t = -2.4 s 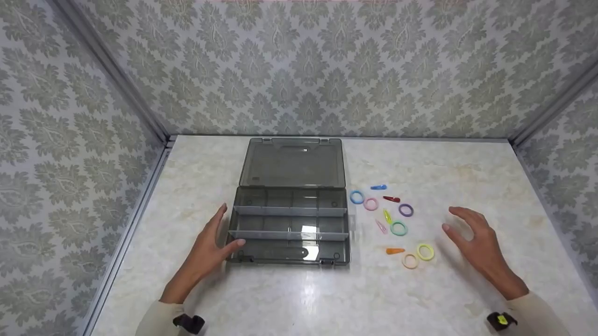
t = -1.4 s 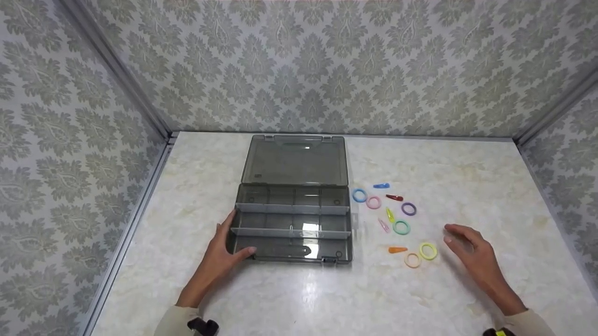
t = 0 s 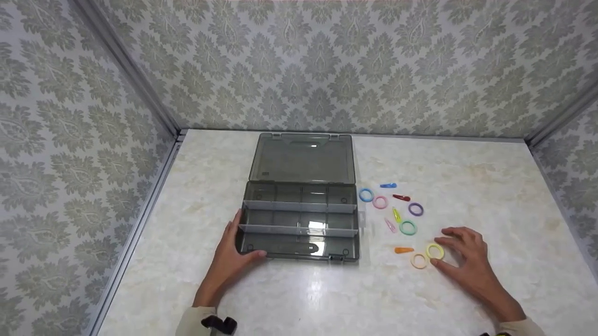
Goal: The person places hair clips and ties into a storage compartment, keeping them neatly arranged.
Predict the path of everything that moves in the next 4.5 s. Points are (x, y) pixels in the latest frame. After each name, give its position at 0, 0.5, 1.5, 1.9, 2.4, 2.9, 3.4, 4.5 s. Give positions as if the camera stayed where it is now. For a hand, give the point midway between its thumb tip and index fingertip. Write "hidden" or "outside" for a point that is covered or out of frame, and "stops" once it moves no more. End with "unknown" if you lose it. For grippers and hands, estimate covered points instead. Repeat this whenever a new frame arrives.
yellow hair tie: (435, 251) (436, 248) (413, 216) (398, 208) (385, 202) (373, 193) (355, 188) (321, 184)
right hand: (426, 248) (428, 247) (404, 215) (389, 208) (377, 202) (367, 193) (348, 188) (315, 184)

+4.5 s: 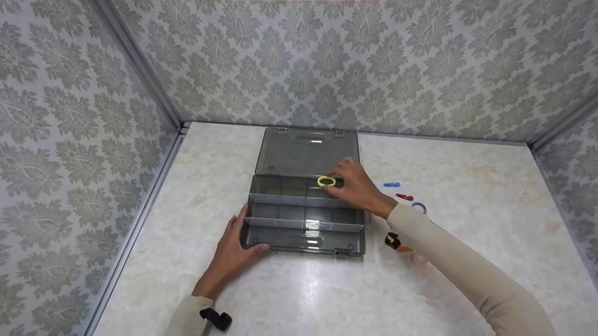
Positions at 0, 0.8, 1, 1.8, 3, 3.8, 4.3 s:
yellow hair tie: (326, 181) (309, 181) (303, 182) (282, 186) (274, 193) stops
right hand: (320, 181) (303, 181) (297, 181) (276, 184) (269, 186) (298, 184) (316, 187)

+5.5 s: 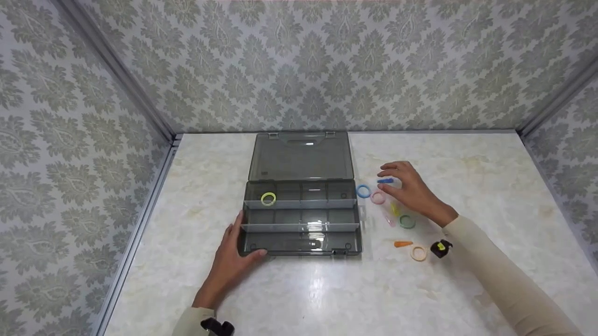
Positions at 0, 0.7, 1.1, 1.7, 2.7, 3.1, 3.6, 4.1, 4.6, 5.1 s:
purple hair tie: (413, 203) (413, 203) (413, 203) (413, 202) (412, 202) (406, 198) (385, 192) (366, 193) (352, 185) (334, 183)
right hand: (373, 180) (408, 189) (412, 193) (408, 198) (406, 201) (401, 197) (380, 192) (361, 191) (346, 185) (329, 183)

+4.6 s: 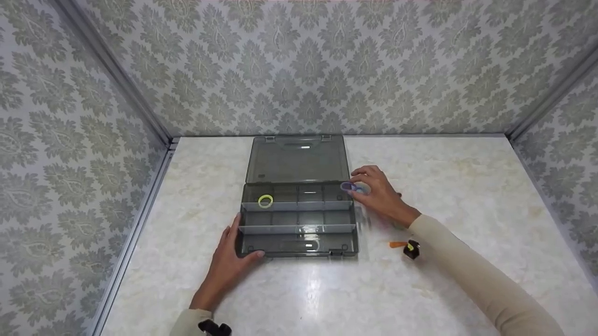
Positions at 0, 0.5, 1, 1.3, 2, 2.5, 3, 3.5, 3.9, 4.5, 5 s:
purple hair tie: (348, 187) (331, 185) (314, 187) (306, 190) (293, 193) (284, 195) (279, 198) (279, 200) stops
right hand: (342, 187) (326, 185) (308, 187) (301, 190) (288, 193) (280, 194) (275, 196) (272, 197) (282, 191) (304, 181) (330, 177)

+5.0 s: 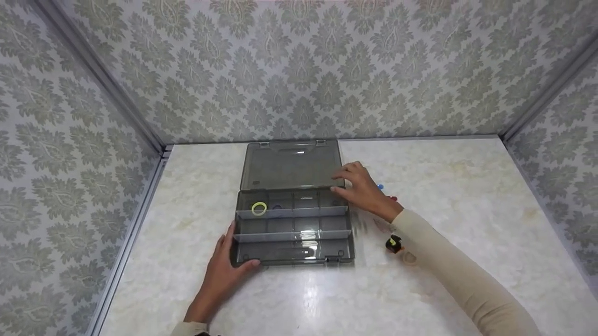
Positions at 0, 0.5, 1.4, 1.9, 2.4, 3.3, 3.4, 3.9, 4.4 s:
pink hair tie: (369, 203) (369, 203) (369, 203) (369, 204) (369, 204) (357, 190) (352, 190) (329, 192) (314, 199)
right hand: (325, 183) (346, 188) (362, 199) (364, 202) (363, 204) (352, 191) (348, 191) (325, 192) (309, 199)

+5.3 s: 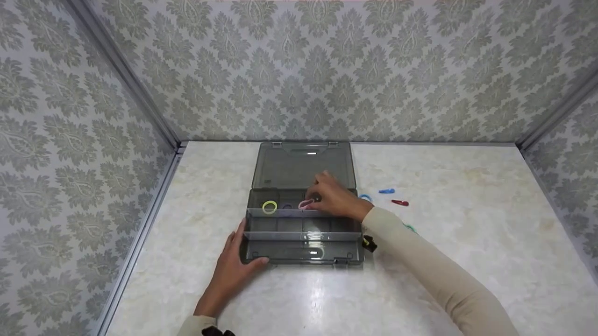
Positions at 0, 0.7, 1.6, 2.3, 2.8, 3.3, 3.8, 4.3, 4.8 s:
right hand: (302, 203) (298, 204) (290, 202) (317, 192) (346, 184) (376, 185) (396, 186) (400, 194) (400, 201)

